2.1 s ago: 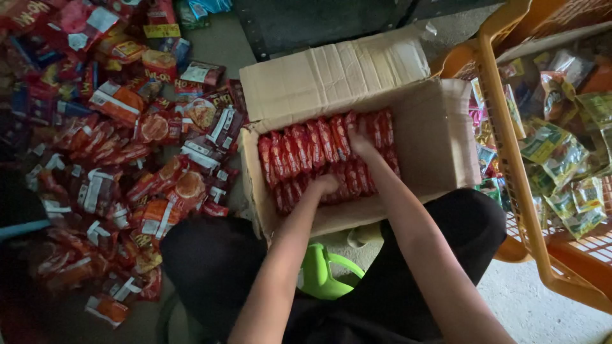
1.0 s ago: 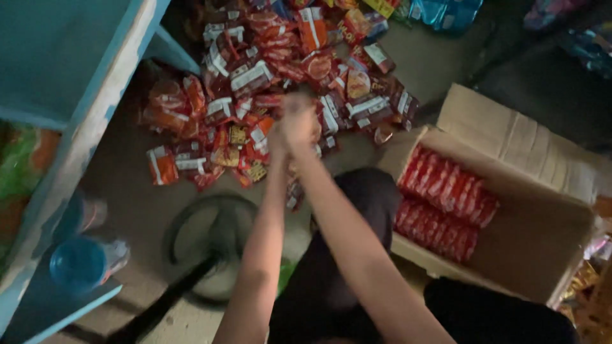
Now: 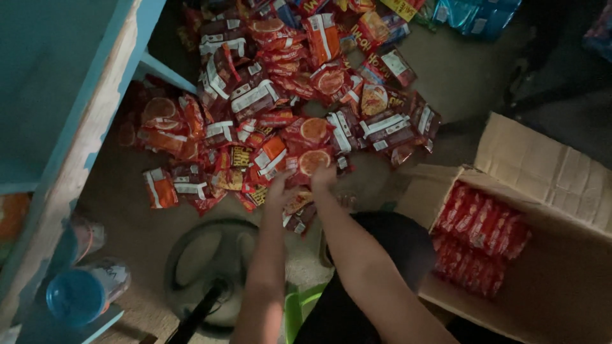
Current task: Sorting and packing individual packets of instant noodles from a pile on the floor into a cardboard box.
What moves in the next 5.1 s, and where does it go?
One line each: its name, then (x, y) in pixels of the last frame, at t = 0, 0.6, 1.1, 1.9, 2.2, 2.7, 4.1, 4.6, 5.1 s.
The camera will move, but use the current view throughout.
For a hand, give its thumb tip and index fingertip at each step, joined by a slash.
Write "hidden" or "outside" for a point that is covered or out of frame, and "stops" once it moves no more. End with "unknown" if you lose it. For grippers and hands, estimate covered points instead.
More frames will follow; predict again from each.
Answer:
red Pancit Canton noodle packet: (309, 164) (350, 161) (493, 276) (492, 285) (488, 283) (497, 284) (486, 299) (473, 245) (490, 225)
left hand: (292, 171)/(291, 170) (313, 167)/(314, 164) (497, 270)/(486, 268) (487, 268)/(490, 270) (475, 266)/(476, 265) (487, 283)/(480, 271) (516, 274)/(506, 274) (473, 230)/(493, 233) (503, 210)/(503, 219)
right hand: (325, 157)/(328, 162) (405, 173)/(399, 161) (572, 323)/(553, 301) outside outside outside (580, 340)/(555, 324) (513, 281)/(512, 273) (527, 224)/(501, 217)

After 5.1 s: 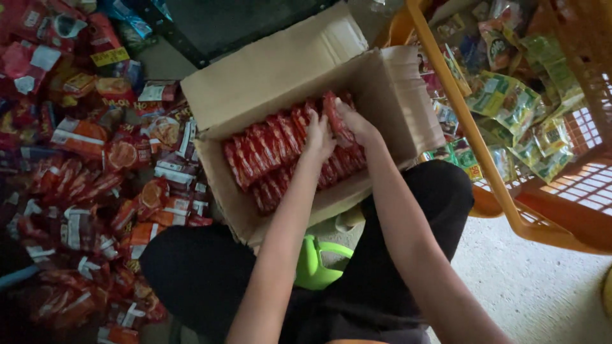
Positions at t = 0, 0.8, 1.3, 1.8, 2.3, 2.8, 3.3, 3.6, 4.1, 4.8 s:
red Pancit Canton noodle packet: hidden hidden hidden hidden hidden hidden (155, 254) (128, 290) (145, 303) (294, 259)
left hand: (309, 111)/(330, 110) (334, 146)/(321, 123) (335, 147)/(323, 120) (292, 141)/(289, 134) (89, 251)/(98, 238) (169, 255)/(155, 263) (170, 268)/(177, 264) (111, 304)/(116, 297) (97, 326)/(108, 318) (211, 279)/(232, 265)
right hand: (338, 99)/(326, 111) (324, 114)/(327, 108) (328, 108)/(335, 101) (326, 96)/(325, 94) (64, 209)/(64, 211) (178, 241)/(180, 245) (153, 262)/(163, 238) (123, 289)/(148, 276) (132, 269)/(142, 255) (338, 211)/(331, 216)

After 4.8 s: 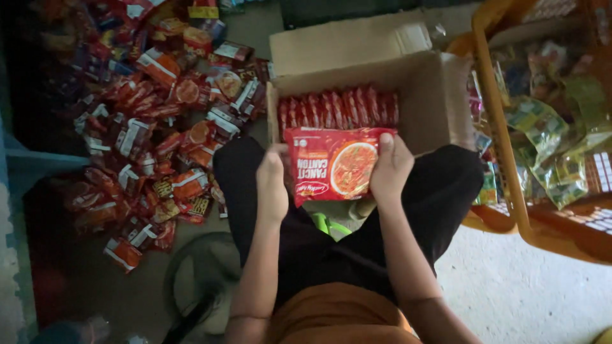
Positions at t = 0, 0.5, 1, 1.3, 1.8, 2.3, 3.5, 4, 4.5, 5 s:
red Pancit Canton noodle packet: (339, 164) (362, 170) (345, 164) (342, 151) (340, 123) (394, 95) (393, 102) (400, 109) stops
left hand: (275, 153)/(289, 154) (313, 155)/(317, 162) (296, 151)/(307, 156) (297, 161)/(319, 140) (325, 138)/(319, 128) (386, 97)/(390, 105) (366, 132)/(385, 108) (377, 140)/(383, 120) (368, 126)/(364, 103) (357, 132)/(359, 105)
right hand: (386, 134)/(376, 144) (419, 140)/(399, 148) (401, 140)/(381, 147) (388, 140)/(370, 144) (351, 148)/(372, 114) (388, 106)/(400, 92) (391, 92)/(394, 93) (416, 92)/(409, 98) (403, 98)/(406, 108) (400, 100)/(397, 112)

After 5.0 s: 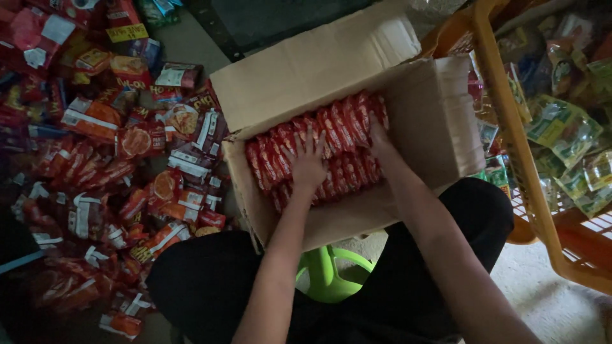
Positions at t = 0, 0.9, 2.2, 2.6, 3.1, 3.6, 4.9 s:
red Pancit Canton noodle packet: (376, 117) (362, 115) hidden hidden hidden hidden hidden
red Pancit Canton noodle packet with orange back: (169, 237) (169, 237) (169, 237) (175, 271) (100, 330) (156, 320) (300, 274)
left hand: (327, 161)/(323, 130) (310, 170)/(297, 141) (197, 275)/(199, 277) (178, 268)/(185, 277) (101, 327)/(116, 324) outside/(163, 338) (281, 314)/(276, 299)
right hand: (372, 108)/(371, 116) (318, 122)/(330, 104) (207, 261)/(217, 263) (189, 283)/(180, 265) (125, 326)/(98, 325) (179, 335)/outside (307, 285)/(319, 265)

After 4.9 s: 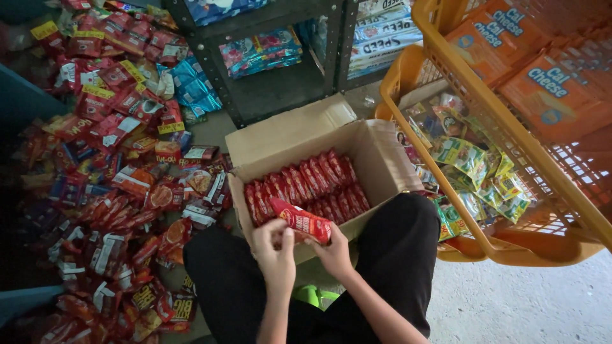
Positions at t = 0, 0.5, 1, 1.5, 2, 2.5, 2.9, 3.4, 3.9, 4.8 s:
red Pancit Canton noodle packet with orange back: (302, 222) (309, 252) (305, 258) (313, 278) (304, 267) (317, 262) (320, 276) (338, 305) (331, 273) (321, 260)
left hand: (287, 228)/(284, 225) (274, 229)/(277, 238) (262, 230)/(268, 233) (302, 247)/(294, 234) (267, 242)/(272, 240) (270, 255)/(276, 253) (265, 256)/(275, 252) (337, 310)/(339, 278) (326, 273)/(326, 249) (302, 259)/(295, 235)
right hand: (308, 240)/(316, 224) (318, 267)/(317, 242) (321, 271)/(317, 248) (327, 288)/(318, 265) (340, 264)/(331, 252) (367, 235)/(367, 232) (361, 244)/(359, 246) (337, 258)/(338, 254) (357, 236)/(352, 235) (342, 283)/(340, 259)

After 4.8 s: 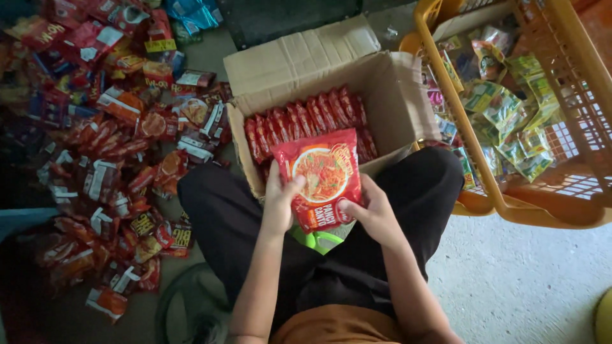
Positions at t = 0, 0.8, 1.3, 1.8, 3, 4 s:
red Pancit Canton noodle packet with orange back: (321, 180) (327, 195) (312, 179) (304, 172) (349, 206) (359, 122)
left hand: (301, 177)/(295, 153) (279, 157)/(302, 158) (297, 199)/(290, 178) (309, 197)/(291, 180) (336, 161)/(339, 164) (359, 136)/(354, 114)
right hand: (343, 202)/(341, 179) (353, 204)/(351, 195) (343, 193)/(339, 185) (381, 165)/(369, 159) (358, 215)/(340, 194) (360, 110)/(366, 107)

